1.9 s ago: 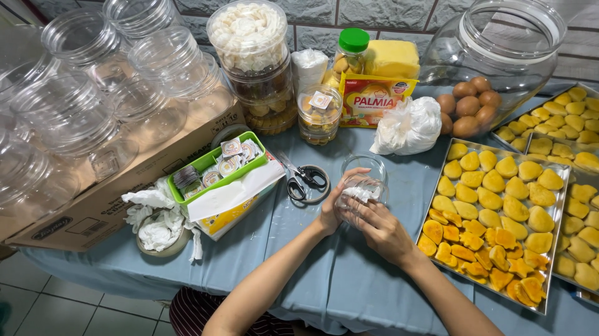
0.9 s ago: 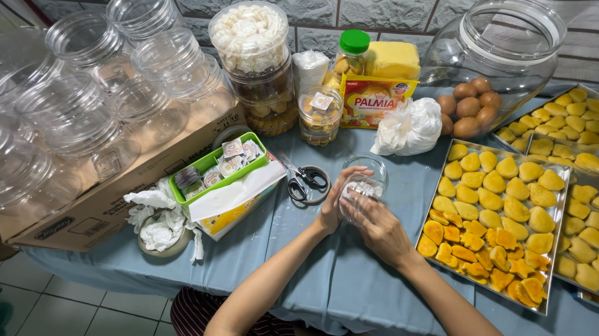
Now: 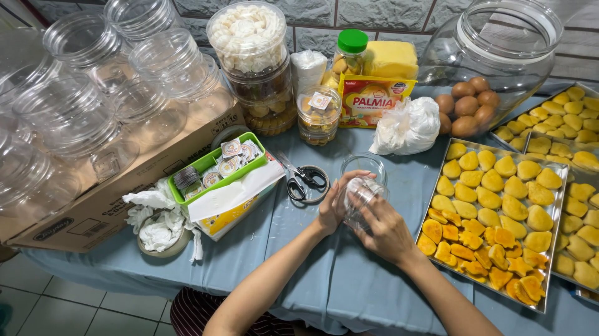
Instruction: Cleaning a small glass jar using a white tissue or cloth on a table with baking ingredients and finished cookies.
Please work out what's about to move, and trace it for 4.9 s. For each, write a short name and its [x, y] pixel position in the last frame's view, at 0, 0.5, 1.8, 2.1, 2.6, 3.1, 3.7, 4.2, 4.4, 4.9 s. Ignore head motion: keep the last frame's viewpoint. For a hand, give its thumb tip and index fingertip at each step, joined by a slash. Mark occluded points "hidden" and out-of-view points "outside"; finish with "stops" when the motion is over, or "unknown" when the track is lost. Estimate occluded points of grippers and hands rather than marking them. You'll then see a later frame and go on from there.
white wiping tissue: [360, 190] [359, 195] [359, 196] [358, 196] [357, 195] [353, 199] [359, 196] [353, 201] [356, 196] [361, 191]
left hand: [335, 182]/[367, 171] [333, 183]/[373, 183] [348, 189]/[372, 181] [347, 187]/[370, 177] [348, 193]/[369, 175] [342, 187]/[370, 181] [344, 187]/[370, 175] [341, 184]/[370, 179] [345, 188]/[371, 181] [349, 189]/[372, 171]
right hand: [351, 219]/[347, 196] [350, 223]/[355, 200] [340, 229]/[345, 208] [345, 225]/[345, 205] [337, 237]/[346, 198] [342, 228]/[349, 193] [345, 227]/[338, 214] [345, 226]/[344, 222] [346, 229]/[356, 199] [346, 227]/[358, 201]

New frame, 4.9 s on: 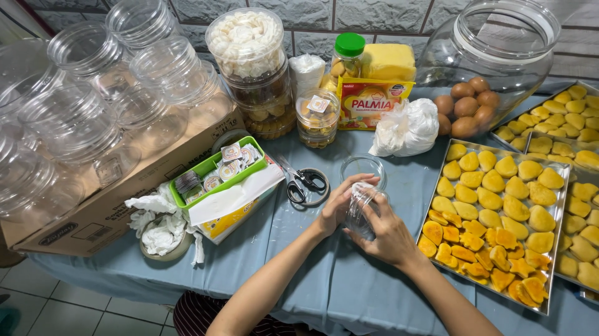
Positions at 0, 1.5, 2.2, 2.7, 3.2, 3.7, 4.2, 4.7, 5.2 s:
white wiping tissue: [361, 192] [362, 196] [357, 220] [361, 199] [359, 202] [354, 216] [359, 202] [359, 201] [357, 197]
left hand: [349, 191]/[371, 173] [362, 199]/[371, 183] [354, 191]/[374, 189] [355, 190]/[373, 188] [343, 186]/[369, 185] [353, 194]/[369, 188] [344, 187]/[365, 184] [351, 192]/[368, 186] [343, 186]/[364, 184]
right hand: [346, 228]/[358, 202] [344, 230]/[360, 203] [343, 233]/[350, 225] [345, 231]/[355, 203] [341, 247]/[345, 217] [344, 235]/[349, 212] [358, 239]/[359, 217] [345, 239]/[356, 203] [341, 257]/[344, 213]

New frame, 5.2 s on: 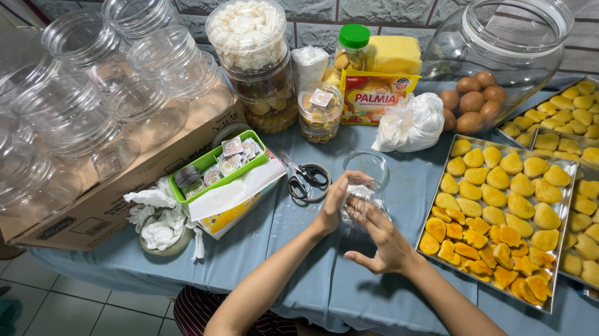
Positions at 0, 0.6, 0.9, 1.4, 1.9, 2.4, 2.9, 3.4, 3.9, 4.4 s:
left hand: [346, 182]/[367, 180] [374, 207]/[371, 181] [372, 202]/[370, 180] [349, 184]/[368, 178] [344, 183]/[363, 173] [354, 190]/[371, 179] [353, 190]/[372, 180] [351, 183]/[371, 180] stops
right hand: [343, 254]/[346, 210] [348, 236]/[356, 199] [347, 241]/[351, 209] [354, 246]/[359, 219] [348, 241]/[349, 218] [354, 227]/[359, 199] [349, 239]/[359, 211] [354, 238]/[357, 218] [351, 227]/[361, 205] [352, 239]/[361, 211]

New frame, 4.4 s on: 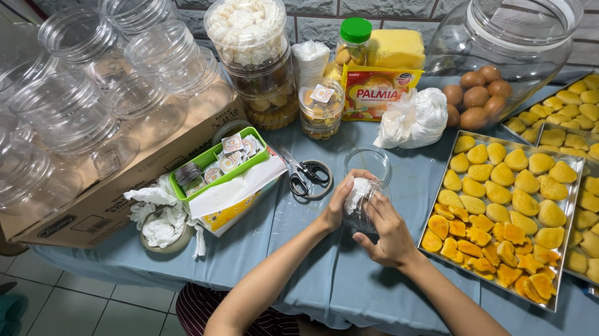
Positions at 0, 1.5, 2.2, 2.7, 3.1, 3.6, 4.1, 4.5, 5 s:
left hand: [352, 181]/[375, 179] [352, 183]/[377, 180] [353, 216]/[372, 177] [354, 195]/[374, 161] [362, 203]/[376, 167] [351, 192]/[371, 158] [358, 203]/[373, 170] [346, 196]/[370, 164] [352, 199]/[375, 168]
right hand: [354, 236]/[363, 209] [358, 228]/[361, 200] [352, 247]/[357, 204] [351, 228]/[357, 214] [352, 242]/[358, 202] [354, 231]/[353, 211] [358, 231]/[356, 200] [352, 233]/[351, 206] [358, 231]/[359, 196]

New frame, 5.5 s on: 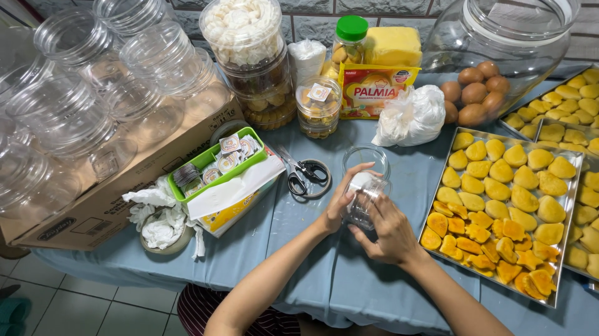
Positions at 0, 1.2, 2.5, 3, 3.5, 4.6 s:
white wiping tissue: [364, 183] [363, 188] [370, 180] [369, 182] [363, 191] [356, 216]
left hand: [351, 194]/[372, 163] [345, 189]/[371, 160] [356, 195]/[374, 162] [357, 197]/[373, 166] [363, 203]/[375, 175] [365, 199]/[372, 180]

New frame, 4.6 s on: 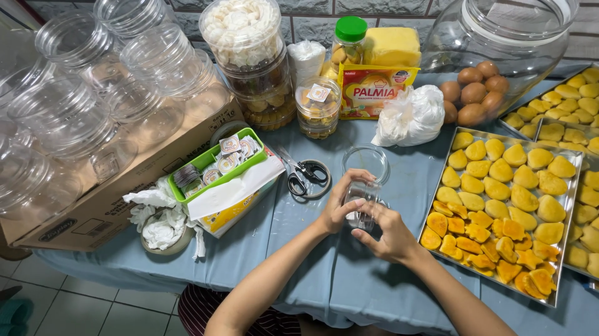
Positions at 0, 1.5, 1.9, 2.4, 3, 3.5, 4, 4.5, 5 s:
white wiping tissue: [356, 217] [358, 195] [355, 194] [356, 191] [357, 192] [354, 195] [353, 216] [353, 216] [357, 187]
right hand: [353, 231]/[354, 210] [352, 252]/[354, 218] [350, 251]/[354, 216] [348, 249]/[351, 214] [353, 241]/[356, 202] [353, 236]/[357, 199] [353, 235]/[350, 209] [387, 215]/[348, 214] [353, 243]/[357, 203]

